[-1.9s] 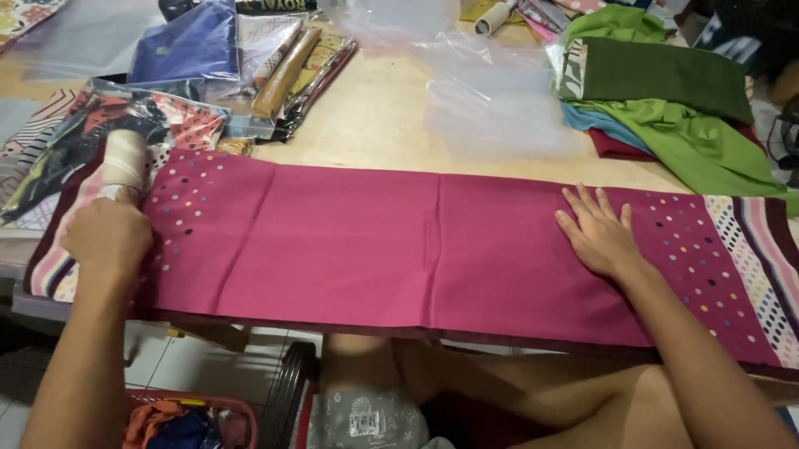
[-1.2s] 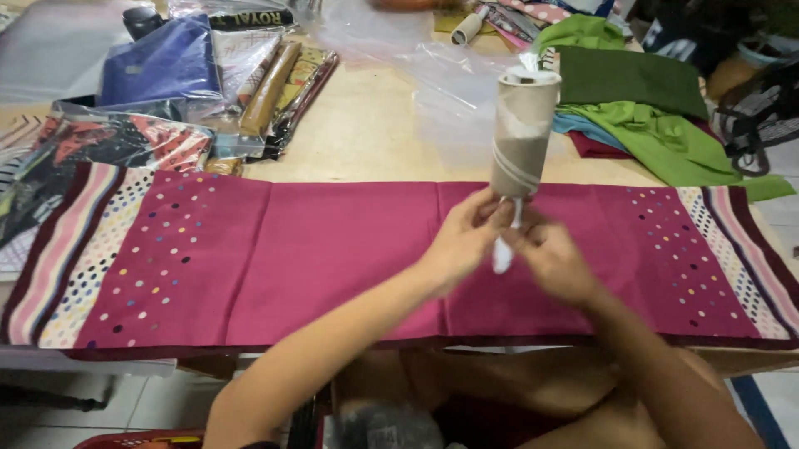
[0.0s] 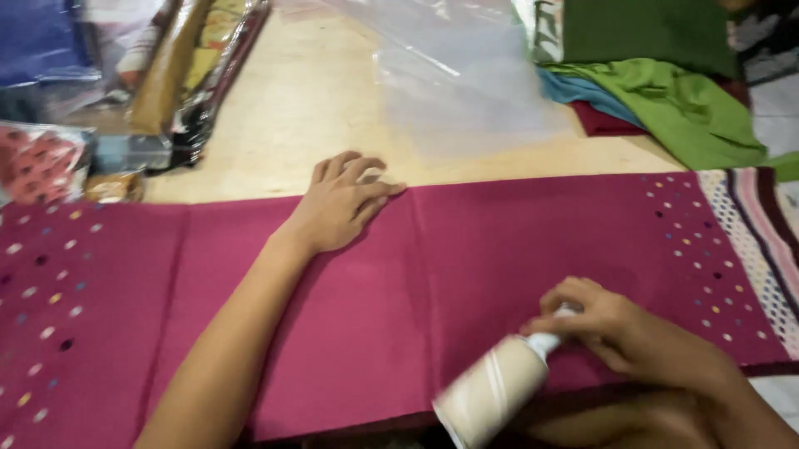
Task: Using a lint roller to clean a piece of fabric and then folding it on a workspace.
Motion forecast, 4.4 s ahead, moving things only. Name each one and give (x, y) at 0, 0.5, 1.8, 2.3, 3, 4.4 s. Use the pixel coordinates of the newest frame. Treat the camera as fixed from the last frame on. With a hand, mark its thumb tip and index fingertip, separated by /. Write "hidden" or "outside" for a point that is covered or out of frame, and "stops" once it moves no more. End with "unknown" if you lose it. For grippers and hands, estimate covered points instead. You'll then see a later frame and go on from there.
lint roller with white handle: (506, 377) (511, 246) outside outside outside outside
right hand: (577, 339)/(524, 332) (569, 272)/(556, 250) outside outside outside outside

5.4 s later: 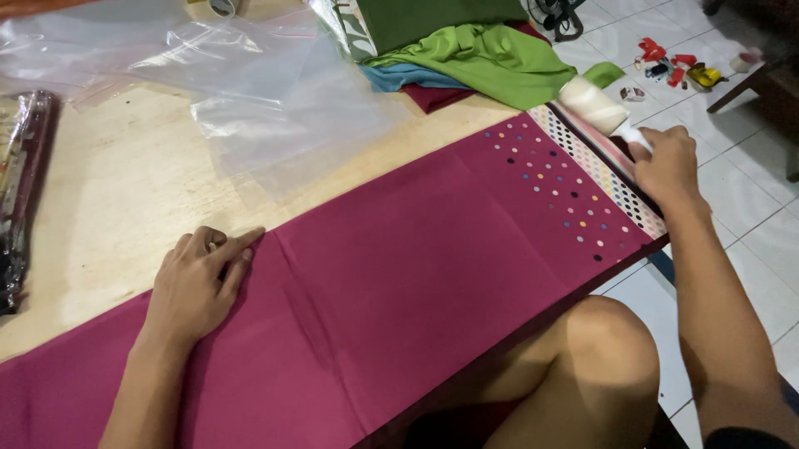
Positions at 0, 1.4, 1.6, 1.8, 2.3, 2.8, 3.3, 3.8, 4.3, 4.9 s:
lint roller with white handle: (603, 114) (671, 177) (684, 197) (701, 189) (694, 203) (656, 242) (609, 256) (543, 328) (461, 415) outside
left hand: (243, 254)/(257, 232) (240, 250)/(253, 228) (243, 248)/(253, 228) (239, 251)/(251, 231) (241, 247)/(251, 230) (237, 251)/(248, 232) (238, 251)/(251, 231) (234, 250)/(248, 231) (218, 259)/(229, 238) outside
right hand: (641, 148)/(640, 132) (719, 224)/(720, 204) (734, 245)/(737, 223) (741, 244)/(751, 228) (749, 249)/(747, 227) (712, 254)/(696, 232) (668, 251)/(642, 229) (608, 293)/(558, 285) (530, 350)/(459, 358) (437, 433)/(399, 425)

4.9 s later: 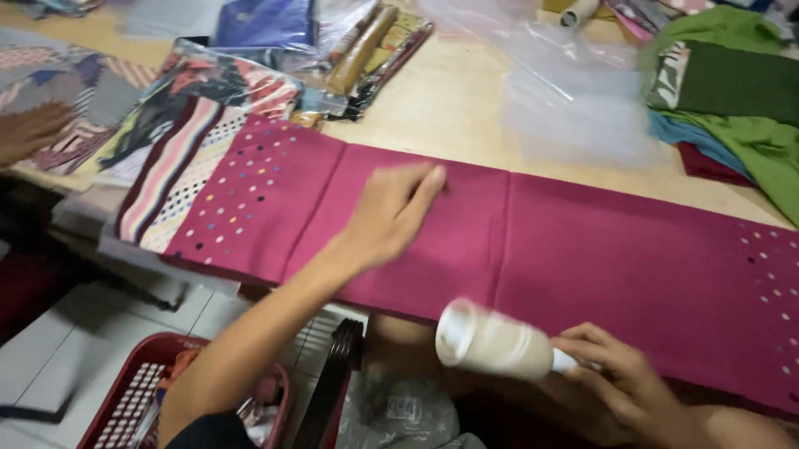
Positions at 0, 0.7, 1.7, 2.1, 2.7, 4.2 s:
lint roller with white handle: (509, 347) (543, 369) (67, 221) (506, 263) (197, 139) (291, 61)
left hand: (437, 174)/(439, 197) (487, 387)/(477, 378) (77, 246)/(60, 261) (462, 284)/(449, 280) (188, 173)/(174, 176) (281, 99)/(259, 96)
right hand: (570, 374)/(543, 347) (523, 402)/(527, 411) (539, 372)/(567, 308) (544, 371)/(573, 306) (538, 369)/(562, 308) (538, 375)/(570, 309)

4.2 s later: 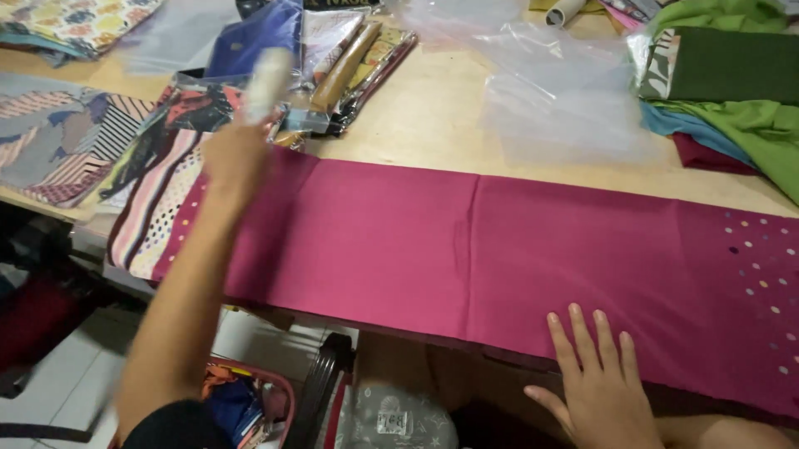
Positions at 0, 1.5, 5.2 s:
lint roller with white handle: (265, 92) (396, 105) (396, 105)
magenta scarf with dotted, striped border: (464, 258) (464, 263) (486, 283)
left hand: (263, 127)/(243, 126) (398, 304)/(404, 300) (163, 198)/(167, 206)
right hand: (527, 389)/(555, 319) (582, 346)/(560, 319) (700, 188)/(706, 188)

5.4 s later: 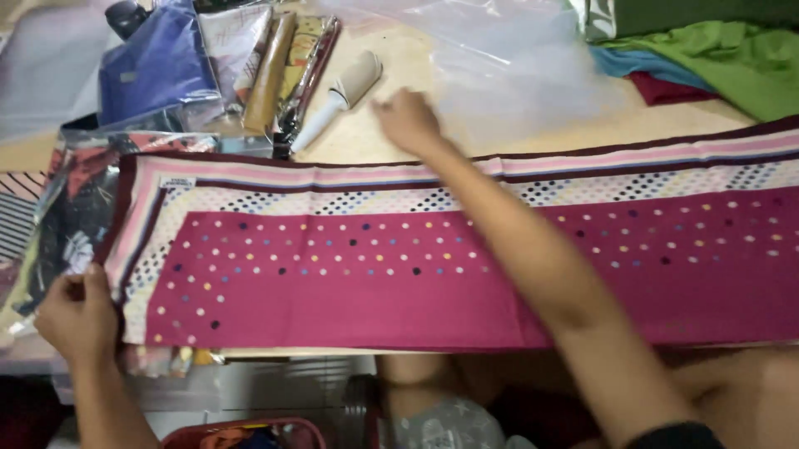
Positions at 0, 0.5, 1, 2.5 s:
lint roller with white handle: (342, 96) (364, 67) (638, 160) outside
magenta scarf with dotted, striped border: (487, 256) (488, 261) (506, 240) (506, 240)
right hand: (378, 107)/(399, 124) (351, 77)/(361, 82) (613, 202)/(625, 216) outside

